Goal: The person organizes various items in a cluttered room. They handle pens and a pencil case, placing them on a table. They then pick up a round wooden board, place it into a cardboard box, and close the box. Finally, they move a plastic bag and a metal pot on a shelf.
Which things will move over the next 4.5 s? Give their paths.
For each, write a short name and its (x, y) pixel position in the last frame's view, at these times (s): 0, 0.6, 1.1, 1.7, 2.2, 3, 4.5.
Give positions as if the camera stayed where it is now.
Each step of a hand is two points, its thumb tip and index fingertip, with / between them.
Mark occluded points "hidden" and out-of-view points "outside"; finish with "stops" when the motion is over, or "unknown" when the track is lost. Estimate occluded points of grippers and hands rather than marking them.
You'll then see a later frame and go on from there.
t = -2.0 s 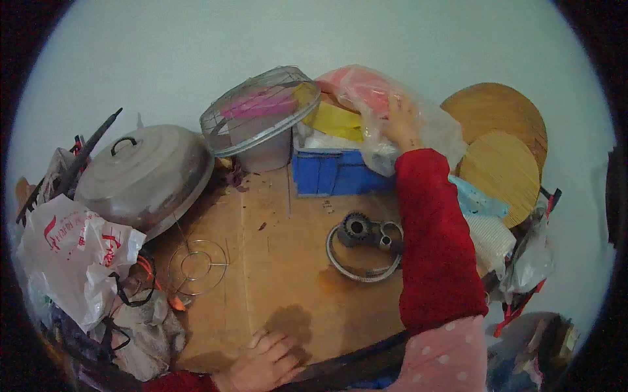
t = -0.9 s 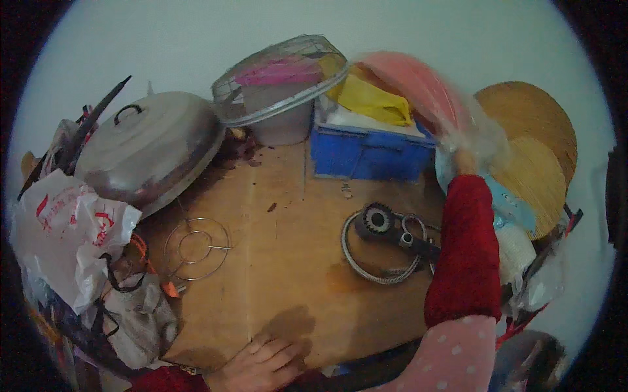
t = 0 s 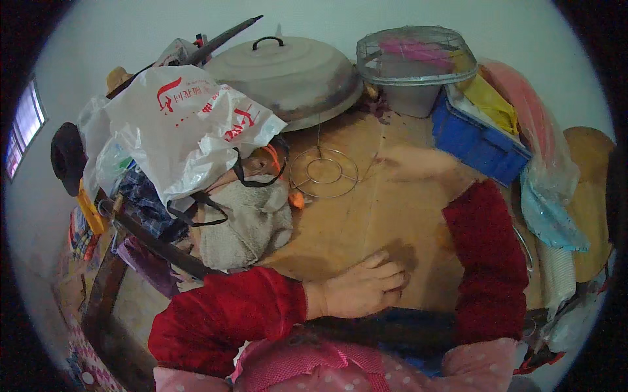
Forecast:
round wire steamer rack: (324, 171) (387, 165) (380, 235) (363, 254) (489, 173) (488, 101) (518, 108)
left hand: (381, 307)/(392, 298) (334, 252)/(341, 233) (348, 230)/(354, 216) (327, 218)/(339, 217) (350, 267)/(359, 230) (347, 276)/(357, 248) (348, 275)/(359, 254)
right hand: (388, 172)/(378, 160) (444, 159)/(434, 168) (444, 208)/(429, 210) (409, 262)/(398, 257) (526, 181)/(512, 191) (508, 123)/(507, 121) (518, 126)/(523, 121)

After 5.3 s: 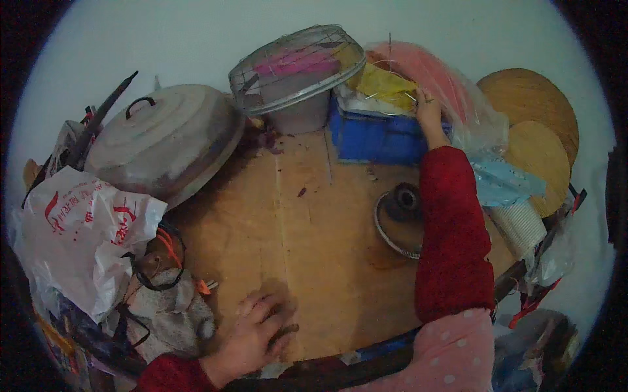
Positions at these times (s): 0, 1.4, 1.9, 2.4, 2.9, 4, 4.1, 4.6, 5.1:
round wire steamer rack: (389, 86) (402, 89) stops
gray and beige towel: (165, 312) (165, 312) (173, 313) (257, 310) (277, 298) (274, 308) stops
white plastic bag with red print: (86, 233) (86, 233) (86, 233) (93, 229) hidden outside (145, 345) (205, 272) (208, 269)
clear bag of plastic hand fans: hidden (50, 266) (50, 266) (50, 266) (50, 266) (50, 266) (50, 266) (55, 231) (25, 198)
left hand: (290, 338)/(291, 315) (309, 332)/(312, 313) (253, 377)/(251, 363) (72, 243)/(36, 229) unknown
right hand: (415, 90)/(413, 91) (290, 208)/(284, 199) (179, 299)/(168, 245) (270, 279)/(245, 246) (285, 257)/(256, 216) outside/(114, 387) (141, 353)/(112, 320) (222, 341)/(201, 305) (225, 334)/(206, 308)

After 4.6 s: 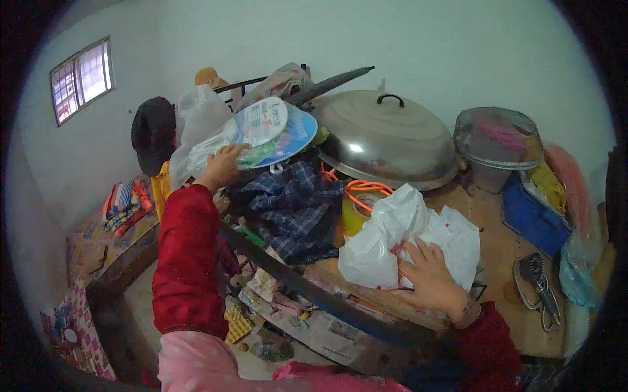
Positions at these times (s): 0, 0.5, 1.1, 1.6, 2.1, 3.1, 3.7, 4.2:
white plastic bag with red print: (412, 243) (413, 243) (433, 244) (433, 244) (433, 244) (433, 244) (398, 222) (439, 194)
clear bag of plastic hand fans: (257, 137) (247, 91) (383, 72) (581, 215) (591, 277) (593, 259) stops
left hand: (238, 167)/(242, 140) (219, 105)/(213, 105) (292, 61)/(304, 56) (524, 182)/(523, 186) (460, 221)/(460, 224) (355, 213)/(354, 216) (378, 258)/(390, 226) (413, 250)/(432, 233)
right hand: (395, 296)/(400, 263) (398, 292)/(400, 267) (452, 229)/(462, 185) (549, 294)/(554, 271) (588, 299)/(587, 295) (593, 282)/(596, 282) (542, 219)/(542, 197) (456, 236)/(456, 209)

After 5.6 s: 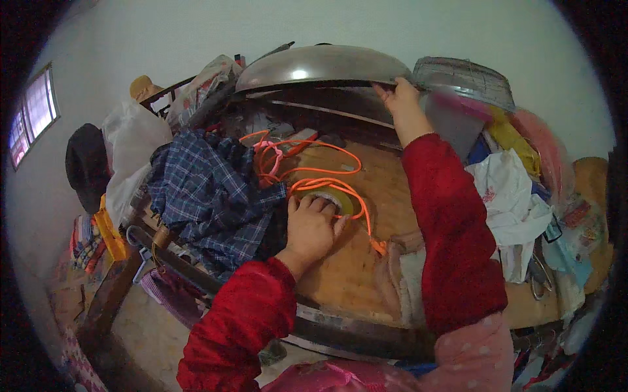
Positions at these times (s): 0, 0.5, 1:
right hand: (394, 78)/(393, 74) (394, 74)/(392, 71) (327, 83)/(331, 72)

